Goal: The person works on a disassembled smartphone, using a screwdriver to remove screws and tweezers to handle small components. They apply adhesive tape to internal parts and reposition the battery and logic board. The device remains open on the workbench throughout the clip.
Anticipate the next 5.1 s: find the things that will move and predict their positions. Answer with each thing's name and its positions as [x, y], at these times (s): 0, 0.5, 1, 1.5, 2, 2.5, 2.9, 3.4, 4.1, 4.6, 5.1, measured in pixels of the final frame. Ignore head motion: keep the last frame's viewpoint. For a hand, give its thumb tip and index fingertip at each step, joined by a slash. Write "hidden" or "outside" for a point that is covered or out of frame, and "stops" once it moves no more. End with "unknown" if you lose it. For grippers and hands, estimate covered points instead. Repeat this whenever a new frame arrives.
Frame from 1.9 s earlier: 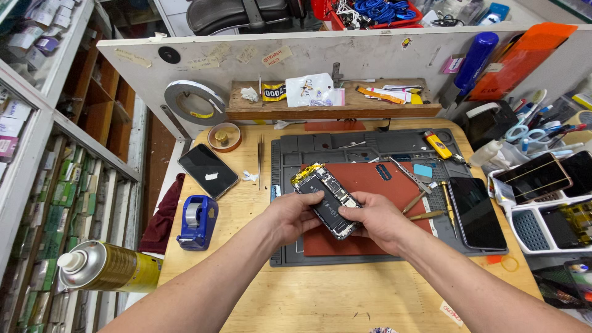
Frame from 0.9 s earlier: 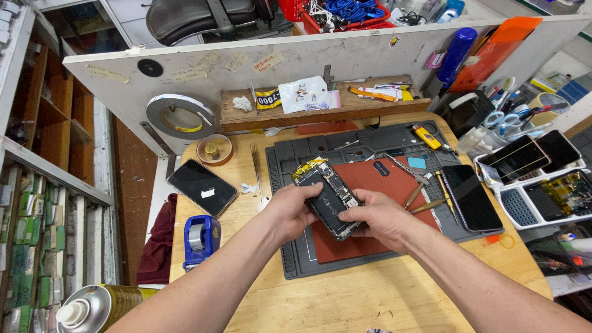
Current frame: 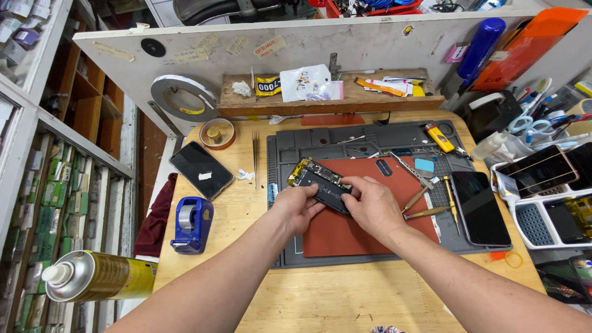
opened smartphone with exposed battery: [326, 187] [322, 186] [323, 187] [330, 184] [331, 179] [324, 175] stops
brass screwdriver with copper cap: [414, 199] [414, 199] [414, 199] [414, 199] [414, 199] [414, 199] [414, 199] [414, 199] [398, 200] [400, 182] [360, 172]
brass screwdriver with dark cap: [426, 213] [426, 213] [426, 213] [426, 213] [426, 213] [426, 213] [426, 213] [426, 213] [419, 228] [435, 224] [451, 220]
curved silver tweezers: [412, 171] [412, 171] [412, 171] [412, 171] [412, 171] [412, 171] [412, 171] [409, 165] [395, 162] [402, 161] [402, 161]
strip of yellow tape: [298, 171] [297, 169] [296, 169] [317, 150] [319, 146] [313, 142] [313, 148] [320, 151] stops
left hand: [313, 186]/[312, 183] [313, 185]/[312, 182] [312, 183]/[316, 182] [327, 182]/[330, 177] [331, 194]/[333, 189] [329, 188]/[328, 182] [329, 193]/[326, 187] [327, 196]/[304, 180] [331, 218]/[313, 198] [329, 219]/[315, 194] [335, 202]/[333, 193]
right hand: [345, 198]/[343, 182] [338, 197]/[334, 183] [342, 192]/[340, 177] [355, 182]/[343, 185] [354, 178]/[344, 179] [349, 180]/[337, 181] [359, 180]/[353, 179] [421, 186]/[428, 186] [395, 188]/[389, 190] [408, 175]/[423, 158] [368, 170]/[364, 162]

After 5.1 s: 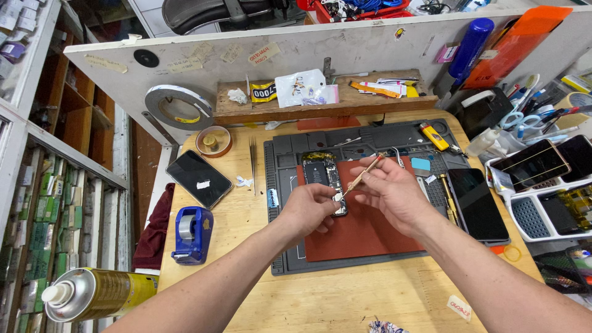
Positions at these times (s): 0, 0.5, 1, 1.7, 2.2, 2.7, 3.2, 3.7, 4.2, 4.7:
brass screwdriver with copper cap: [361, 176] [352, 174] [362, 180] [365, 182] [378, 184] [378, 180] [375, 147] [367, 146] stops
left hand: [336, 206]/[334, 197] [338, 204]/[337, 201] [333, 208]/[330, 198] [338, 212]/[332, 205] [331, 209]/[334, 209] [331, 217]/[335, 205] [328, 174]/[337, 177] stops
right hand: [368, 173]/[363, 165] [349, 181]/[346, 169] [354, 181]/[377, 154] [357, 182]/[378, 163] [372, 181]/[396, 166] [375, 178]/[398, 164] [367, 148]/[398, 126] [356, 150]/[388, 121] stops

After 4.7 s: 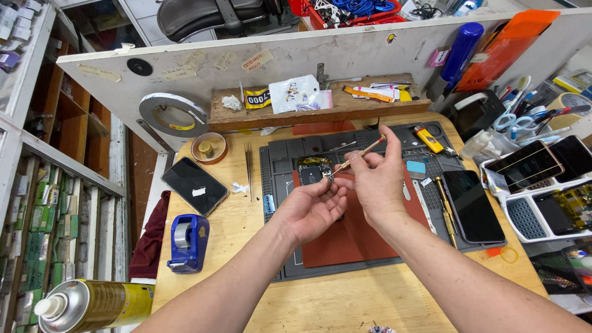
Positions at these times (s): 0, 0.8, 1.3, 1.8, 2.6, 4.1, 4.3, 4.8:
opened smartphone with exposed battery: [314, 173] [314, 173] [322, 190] [327, 204] stops
brass screwdriver with copper cap: [361, 153] [367, 151] [360, 175] [367, 189] [365, 189] [367, 211] stops
small silver cover plate: [198, 191] [198, 191] [198, 191] [198, 191] [198, 191] hidden [227, 177] [327, 179]
strip of yellow tape: [314, 160] [314, 160] [315, 160] [319, 173] stops
left hand: [325, 177]/[333, 179] [312, 193]/[308, 193] [304, 205]/[308, 204] [312, 217]/[309, 213] [283, 215]/[283, 214] [197, 191]/[197, 184] [230, 181]/[225, 176] [319, 183]/[318, 171]
right hand: [351, 156]/[380, 127] [361, 153]/[390, 126] [357, 175]/[380, 160] [363, 189]/[386, 175] [360, 191]/[368, 162] [355, 177]/[362, 159] [348, 169]/[351, 162] [337, 179]/[335, 174]

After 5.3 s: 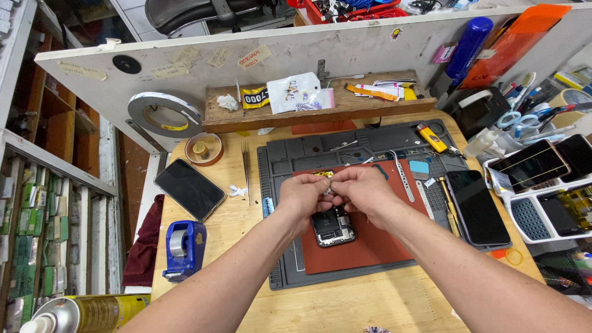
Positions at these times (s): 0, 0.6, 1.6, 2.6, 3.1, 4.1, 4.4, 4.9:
small silver cover plate: [329, 189] hidden hidden [290, 207] [293, 196] [331, 178] stops
strip of yellow tape: [323, 174] [317, 177] [304, 184] [277, 189] [287, 184] [264, 204] [263, 204] [258, 190]
left hand: [328, 180]/[329, 182] [335, 209]/[333, 184] [330, 213]/[325, 207] [293, 195]/[289, 189] [290, 186]/[291, 189] [264, 193]/[265, 197] [258, 188]/[266, 187] [262, 179]/[263, 184]
right hand: [333, 184]/[330, 184] [340, 173]/[341, 174] [307, 183]/[307, 185] [289, 183]/[290, 186] [295, 203]/[284, 168] [331, 184]/[333, 157] [334, 181]/[335, 155] [336, 180]/[337, 155]

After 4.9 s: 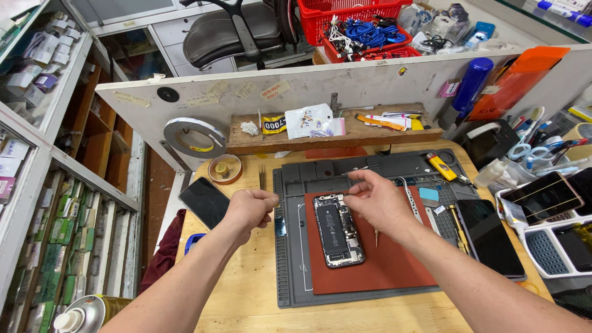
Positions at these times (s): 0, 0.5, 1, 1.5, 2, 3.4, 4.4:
brass screwdriver with copper cap: [376, 237] [376, 237] [376, 237] [376, 237] [376, 237] [376, 237] [374, 192]
strip of yellow tape: [272, 206] [268, 193] [259, 200] [250, 207] stops
left hand: [277, 197]/[277, 202] [267, 192]/[264, 202] [257, 187]/[255, 180] [330, 197]/[329, 191] [329, 215]/[327, 208] [336, 226]/[341, 201] [333, 220]/[341, 201]
right hand: [346, 200]/[348, 177] [349, 202]/[353, 179] [352, 207]/[358, 177] [339, 206]/[346, 170] [350, 207]/[349, 174] [359, 186]/[360, 177] [376, 193]/[384, 187]

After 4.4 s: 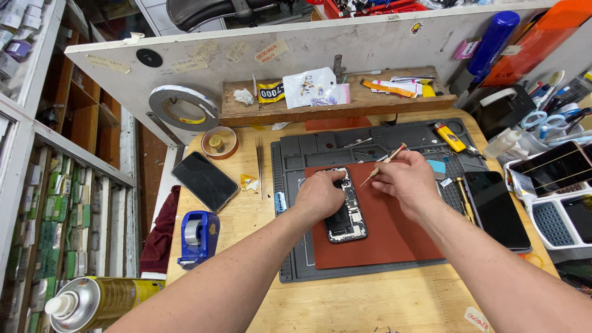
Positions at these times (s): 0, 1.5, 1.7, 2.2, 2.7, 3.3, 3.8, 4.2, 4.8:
brass screwdriver with copper cap: [383, 164] [367, 161] [367, 161] [366, 160] [365, 160] [348, 158] [341, 157] [339, 166] hidden
right hand: [382, 165]/[390, 158] [361, 166]/[369, 160] [361, 167]/[368, 160] [361, 167]/[367, 160] [362, 167]/[367, 160] [346, 172]/[354, 154] [346, 164]/[346, 147] [341, 167]/[351, 161] [344, 168]/[346, 153]

